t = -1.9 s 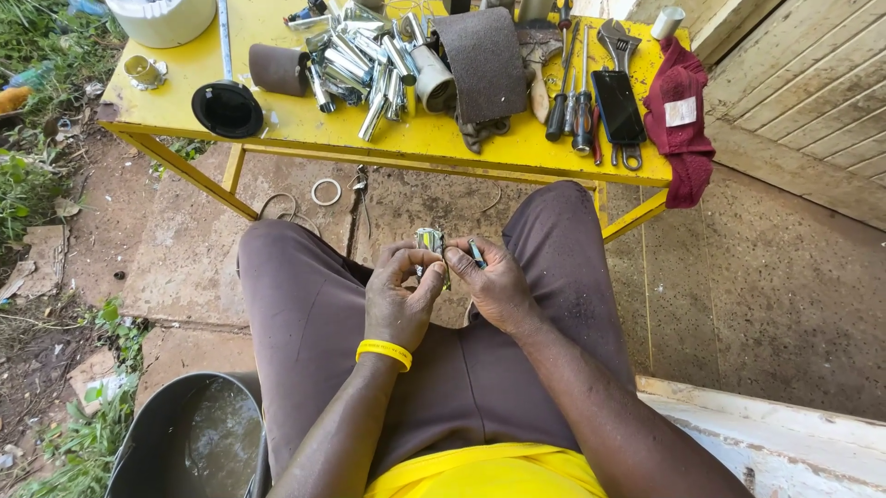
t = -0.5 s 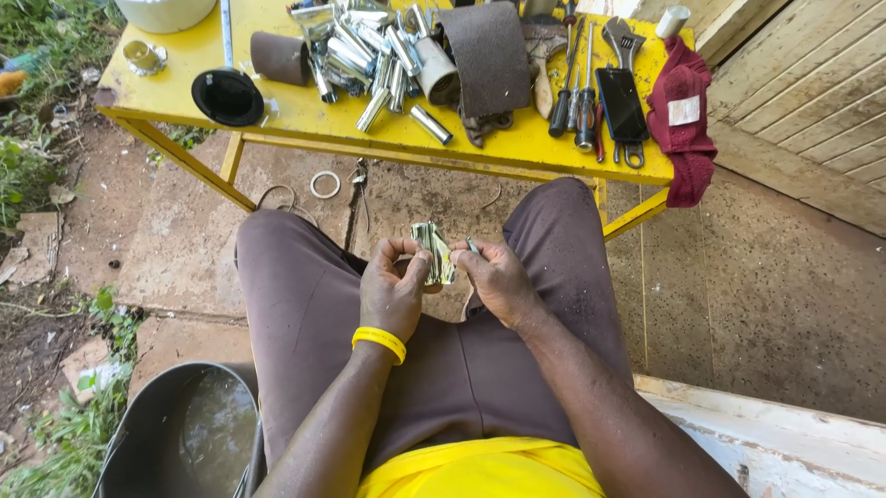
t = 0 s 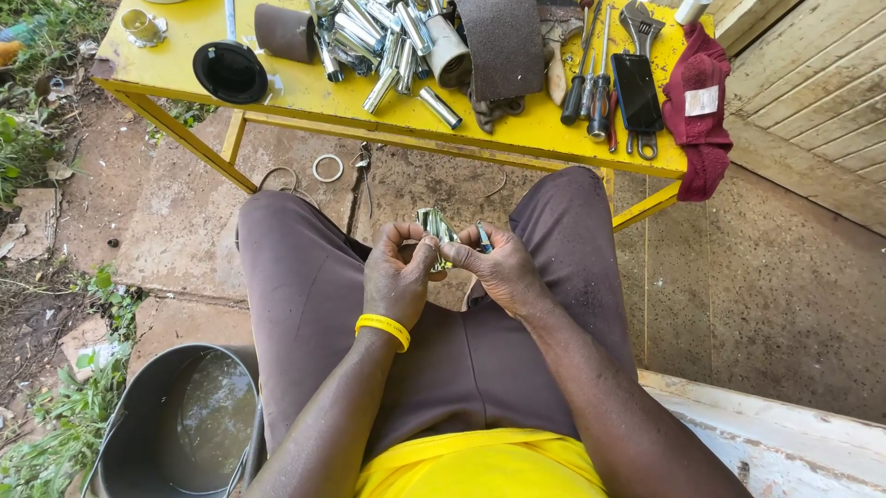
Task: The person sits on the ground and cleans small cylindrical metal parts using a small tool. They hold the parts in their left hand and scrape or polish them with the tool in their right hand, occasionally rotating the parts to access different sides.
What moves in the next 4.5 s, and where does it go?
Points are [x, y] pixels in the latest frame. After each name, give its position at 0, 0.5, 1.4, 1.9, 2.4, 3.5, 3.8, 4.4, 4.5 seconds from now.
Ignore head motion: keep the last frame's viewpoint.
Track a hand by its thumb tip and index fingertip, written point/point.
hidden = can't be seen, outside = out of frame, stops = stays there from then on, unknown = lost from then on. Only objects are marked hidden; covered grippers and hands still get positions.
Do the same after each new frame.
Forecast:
shiny roll of metal foil: [435, 235] [447, 236] [441, 239] [441, 237] [451, 244] [443, 232] [447, 244] stops
left hand: [432, 241]/[426, 236] [460, 260]/[443, 244] [442, 250]/[438, 242] [434, 248]/[431, 239] [441, 253]/[439, 247] [455, 255]/[445, 244] [440, 250]/[440, 246] [453, 252]/[446, 250] [447, 250]/[446, 249]
right hand: [444, 247]/[454, 246] [451, 225]/[460, 248] [452, 238]/[455, 237] [451, 247]/[453, 239] [468, 225]/[465, 230] [458, 227]/[456, 234] [457, 233]/[458, 231] [449, 238]/[449, 221] [448, 240]/[452, 222]

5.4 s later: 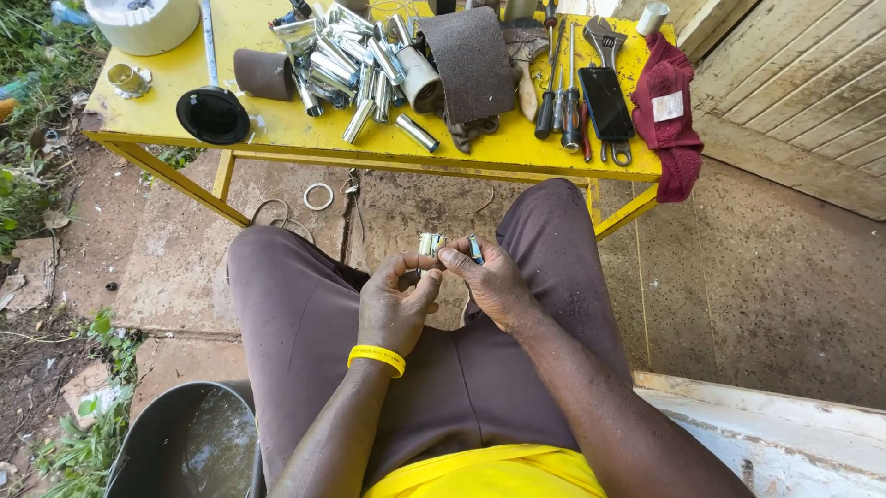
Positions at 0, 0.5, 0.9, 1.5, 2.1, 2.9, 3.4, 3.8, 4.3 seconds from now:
small blue metal hand tool: [475, 249] [471, 255] [473, 257] [473, 253] [470, 256] [477, 247] [465, 266] stops
shiny roll of metal foil: [431, 253] [427, 257] [425, 257] [425, 259] [422, 263] [429, 261] [401, 251] stops
left hand: [440, 276]/[436, 269] [438, 273]/[426, 275] [426, 270]/[429, 269] [441, 276]/[425, 265] [425, 265]/[422, 261] [425, 283]/[427, 258] [417, 270]/[407, 254] [423, 265]/[403, 249] [415, 261]/[411, 252]
right hand: [441, 250]/[442, 255] [437, 257]/[439, 257] [441, 258]/[435, 254] [440, 251]/[441, 255] [435, 249]/[435, 256] [449, 245]/[446, 248] [425, 280]/[429, 266] [425, 286]/[427, 271] [436, 277]/[431, 276]

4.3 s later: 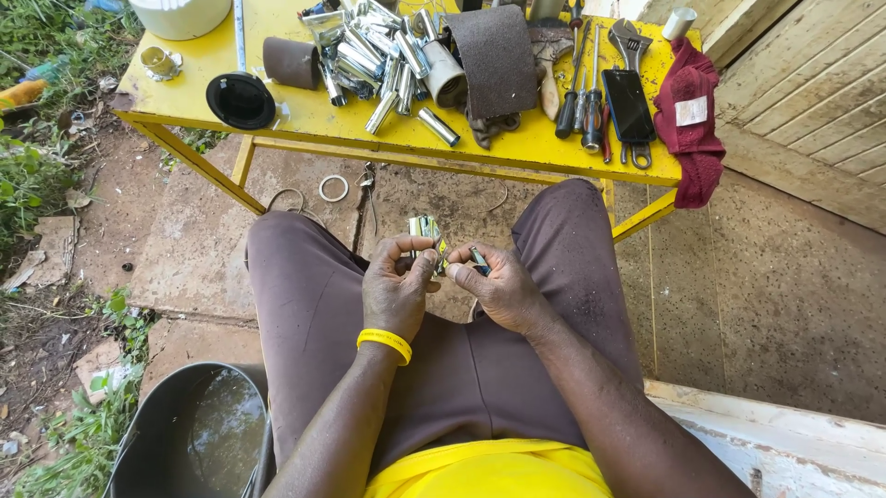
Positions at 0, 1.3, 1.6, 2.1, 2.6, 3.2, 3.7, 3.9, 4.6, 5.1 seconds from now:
small blue metal hand tool: [479, 260] [486, 261] [484, 257] [485, 260] [484, 260] [489, 254] [491, 254] [486, 259] [495, 247] [501, 242]
shiny roll of metal foil: [425, 242] [442, 252] [444, 248] [445, 249] [430, 247] [444, 255] [443, 259] [444, 259] [426, 252] [411, 251]
left hand: [433, 251]/[430, 242] [439, 261]/[433, 255] [440, 263]/[442, 258] [439, 259]/[436, 260] [420, 252]/[415, 254] [424, 259]/[424, 259] [426, 270]/[420, 245] [441, 263]/[431, 230] [419, 247]/[424, 228] [408, 245]/[416, 236]
right hand: [452, 269]/[447, 267] [454, 260]/[452, 262] [454, 262]/[453, 264] [458, 266]/[458, 263] [455, 269]/[451, 267] [446, 256]/[456, 265] [456, 258]/[469, 265] [454, 264]/[461, 266] [458, 254]/[468, 261] [467, 243]/[475, 250]

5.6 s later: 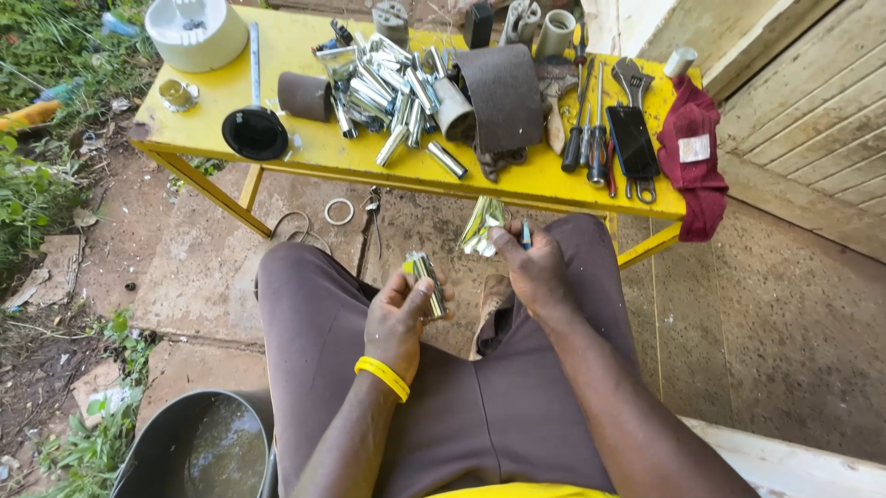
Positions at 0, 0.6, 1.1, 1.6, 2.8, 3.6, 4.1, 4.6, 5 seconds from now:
small blue metal hand tool: [526, 235] [519, 256] [513, 275] [513, 277] [526, 260] [522, 265] [530, 258] [520, 270] [522, 271]
shiny roll of metal foil: [425, 285] [430, 278] [452, 284] [465, 305] [491, 285] [485, 290] [484, 276] [468, 276] [477, 283]
curled shiny foil sheet: [483, 225] [436, 74] stops
shiny gold foil sheet: hidden hidden hidden hidden [440, 297] [408, 75] [412, 87] stops
left hand: [429, 281]/[430, 266] [431, 276]/[424, 266] [437, 277]/[436, 278] [460, 291]/[459, 289] [421, 293]/[423, 286] [393, 83]/[367, 74] [456, 272]/[458, 266] [471, 295]/[468, 289] [482, 301]/[474, 290]
right hand: [491, 231]/[496, 237] [441, 59]/[446, 80] [472, 270]/[468, 263] [482, 265]/[477, 279] [509, 249]/[478, 254] [508, 259]/[474, 265] [509, 243]/[511, 274] [488, 265]/[488, 266] [477, 270]/[484, 270]

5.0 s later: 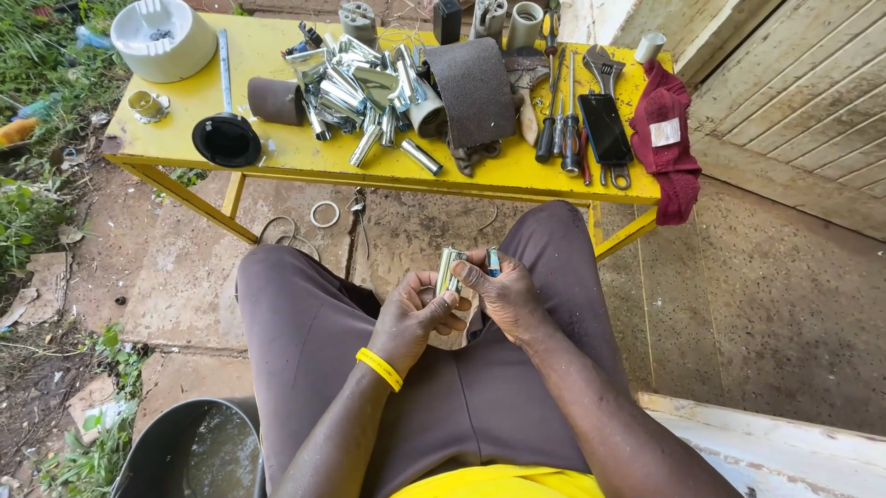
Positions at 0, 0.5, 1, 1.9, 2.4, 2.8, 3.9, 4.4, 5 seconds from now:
shiny roll of metal foil: [450, 277] [442, 275] [421, 270] [425, 269] [428, 271] [435, 272] stops
left hand: [456, 293]/[448, 283] [436, 278]/[450, 273] [428, 274]/[429, 273] [422, 274]/[429, 260] [428, 280]/[434, 255] [433, 283]/[435, 257] [434, 284]/[444, 259] [448, 282]/[449, 264] [438, 276]/[445, 262]
right hand: [448, 263]/[456, 263] [455, 259]/[452, 253] [441, 287]/[446, 269] [444, 286]/[451, 275] [442, 282]/[450, 270] [442, 279]/[444, 263] [456, 265]/[452, 266] [449, 271]/[447, 272] [453, 274]/[451, 276]

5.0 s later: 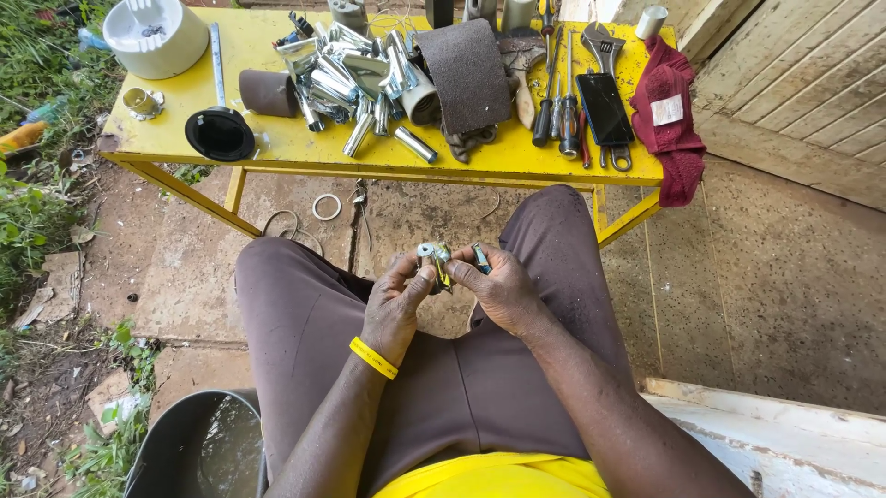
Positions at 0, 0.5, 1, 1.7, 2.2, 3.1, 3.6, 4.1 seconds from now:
small blue metal hand tool: [480, 259] [478, 260] [479, 257] [490, 252] [489, 253] [496, 160] [456, 76] [486, 247]
shiny roll of metal foil: [435, 263] [430, 265] [427, 264] [412, 251] [409, 252] [386, 239] [383, 235] [409, 238]
curled shiny foil sheet: hidden hidden hidden [448, 248] [446, 271] [442, 146] [412, 62] [412, 62]
left hand: [433, 264]/[441, 249] [444, 271]/[434, 247] [426, 263]/[420, 233] [417, 257]/[400, 237] [409, 258]/[398, 231] [379, 250]/[364, 228] [381, 247]/[364, 228] [412, 251]/[394, 247]
right hand: [449, 262]/[448, 264] [449, 265]/[448, 269] [452, 266]/[452, 272] [462, 254]/[461, 263] [451, 251]/[456, 262] [461, 149]/[468, 167] [425, 74]/[429, 78] [443, 247]/[451, 237]

